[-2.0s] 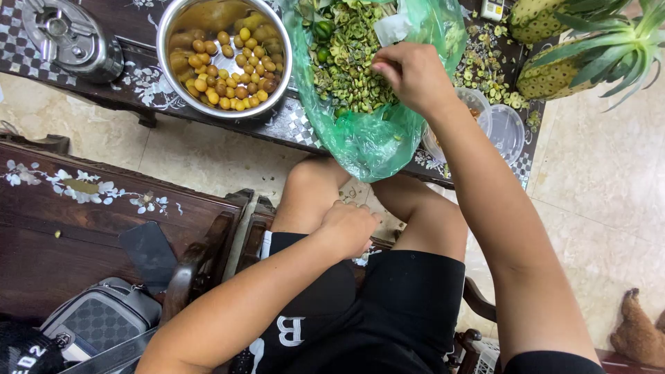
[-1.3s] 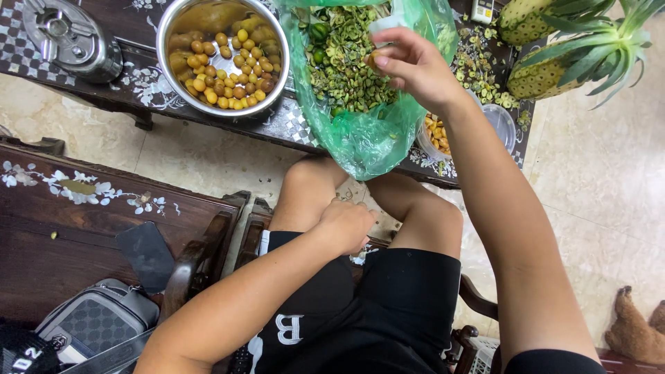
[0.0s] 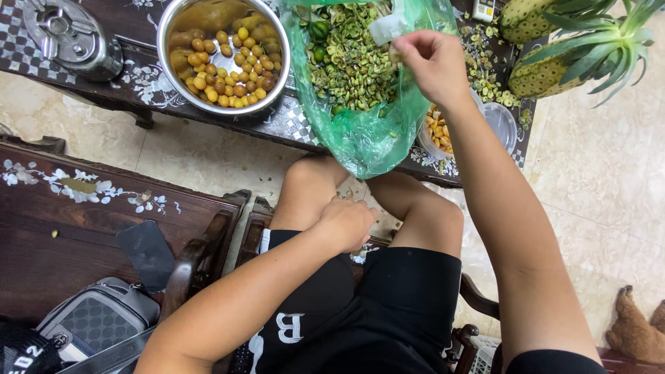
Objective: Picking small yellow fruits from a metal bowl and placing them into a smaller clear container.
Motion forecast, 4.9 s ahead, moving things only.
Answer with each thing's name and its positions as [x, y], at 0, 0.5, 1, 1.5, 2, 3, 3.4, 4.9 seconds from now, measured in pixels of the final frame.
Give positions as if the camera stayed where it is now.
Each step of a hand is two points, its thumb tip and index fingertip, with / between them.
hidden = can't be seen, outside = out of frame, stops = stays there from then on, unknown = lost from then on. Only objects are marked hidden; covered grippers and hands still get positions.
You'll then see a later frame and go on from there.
small yellow fruit: [395, 53] [391, 55] [406, 60] [465, 117] hidden hidden hidden hidden
right hand: [397, 45]/[396, 47] [395, 55]/[394, 32] [413, 49]/[410, 56] [475, 117]/[473, 116] [381, 77]/[375, 63] [307, 34]/[309, 17] [366, 50]/[364, 41] [383, 61]/[382, 50]

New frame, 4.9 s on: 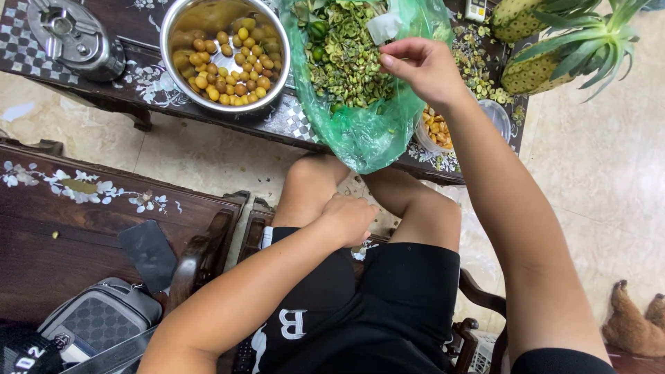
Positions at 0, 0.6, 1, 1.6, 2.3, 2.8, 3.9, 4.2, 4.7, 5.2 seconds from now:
small yellow fruit: [382, 57] [377, 69] [388, 68] [384, 69] [452, 81] hidden hidden hidden hidden hidden
small yellow fruit: hidden hidden hidden hidden hidden hidden [229, 69] [334, 46] [356, 46] [377, 46]
right hand: [386, 62]/[384, 51] [376, 70]/[378, 64] [390, 56]/[385, 69] [391, 66]/[387, 63] [456, 86]/[461, 81] [440, 109]/[434, 94] [231, 77]/[226, 54] [333, 51]/[330, 39] [366, 41]/[366, 35] [378, 53]/[372, 42]

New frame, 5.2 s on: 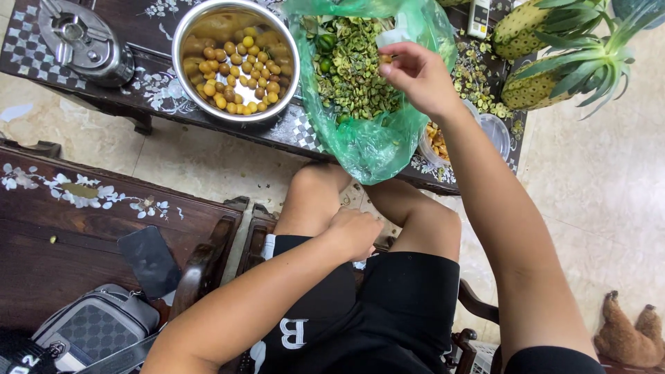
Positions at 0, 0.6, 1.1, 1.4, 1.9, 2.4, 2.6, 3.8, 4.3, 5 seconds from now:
small yellow fruit: [386, 59] [380, 73] [378, 67] [382, 73] [381, 70] [425, 90] [475, 115] hidden hidden hidden
left hand: [370, 250]/[372, 230] [369, 249]/[370, 230] [369, 249]/[369, 231] [369, 249]/[369, 230] [369, 248]/[370, 229] [368, 247]/[370, 229] [369, 248]/[373, 226] [362, 266]/[367, 258] [365, 263]/[370, 253] [360, 259]/[366, 250]
right hand: [387, 67]/[381, 55] [381, 77]/[383, 69] [382, 72]/[381, 66] [384, 76]/[383, 71] [387, 75]/[384, 64] [430, 93]/[431, 83] [482, 119]/[486, 109] [319, 103]/[316, 89] [254, 53]/[261, 57] [257, 65]/[253, 60]

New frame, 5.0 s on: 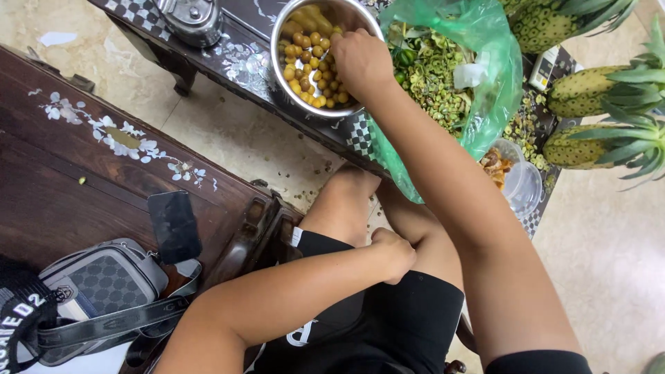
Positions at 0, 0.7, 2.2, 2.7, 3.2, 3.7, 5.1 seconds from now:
small yellow fruit: hidden [435, 41] [475, 88] [468, 89] [474, 93] [461, 101] hidden
right hand: [346, 56]/[343, 50] [428, 46]/[433, 36] [471, 90]/[476, 84] [466, 93]/[465, 87] [471, 101]/[475, 83] [464, 102]/[467, 101] [511, 144]/[503, 139]

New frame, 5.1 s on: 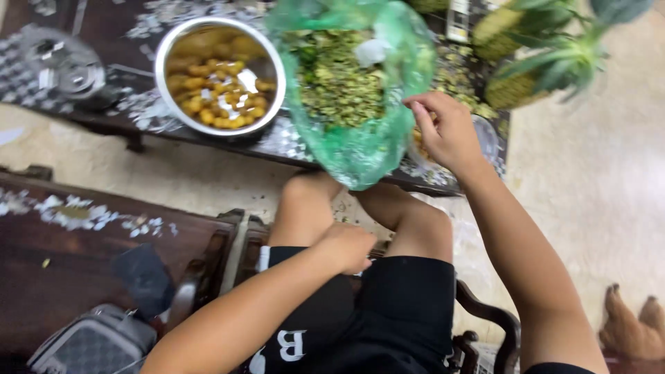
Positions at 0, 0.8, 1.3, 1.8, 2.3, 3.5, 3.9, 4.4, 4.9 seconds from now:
small yellow fruit: hidden hidden hidden hidden hidden [362, 64] [362, 69] [366, 72] [452, 128]
left hand: [366, 265]/[364, 248] [356, 262]/[363, 253] [353, 261]/[361, 254] [352, 259]/[359, 253] [362, 265]/[360, 252] stops
right hand: [416, 104]/[410, 102] [234, 61]/[228, 51] [209, 79]/[212, 71] [207, 72]/[216, 63] [350, 66]/[353, 61] [361, 68]/[361, 65] [369, 69]/[363, 60] [368, 65]/[364, 71] [455, 114]/[458, 110]

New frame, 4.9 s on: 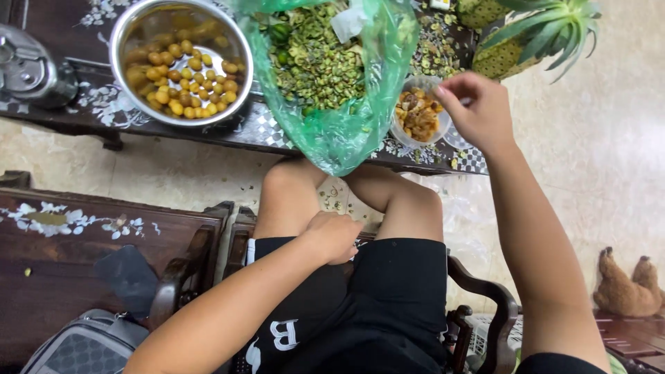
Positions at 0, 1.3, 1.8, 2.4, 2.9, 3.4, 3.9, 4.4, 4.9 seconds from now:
small yellow fruit: hidden hidden [331, 52] [334, 54] [336, 55] [343, 62] hidden hidden hidden

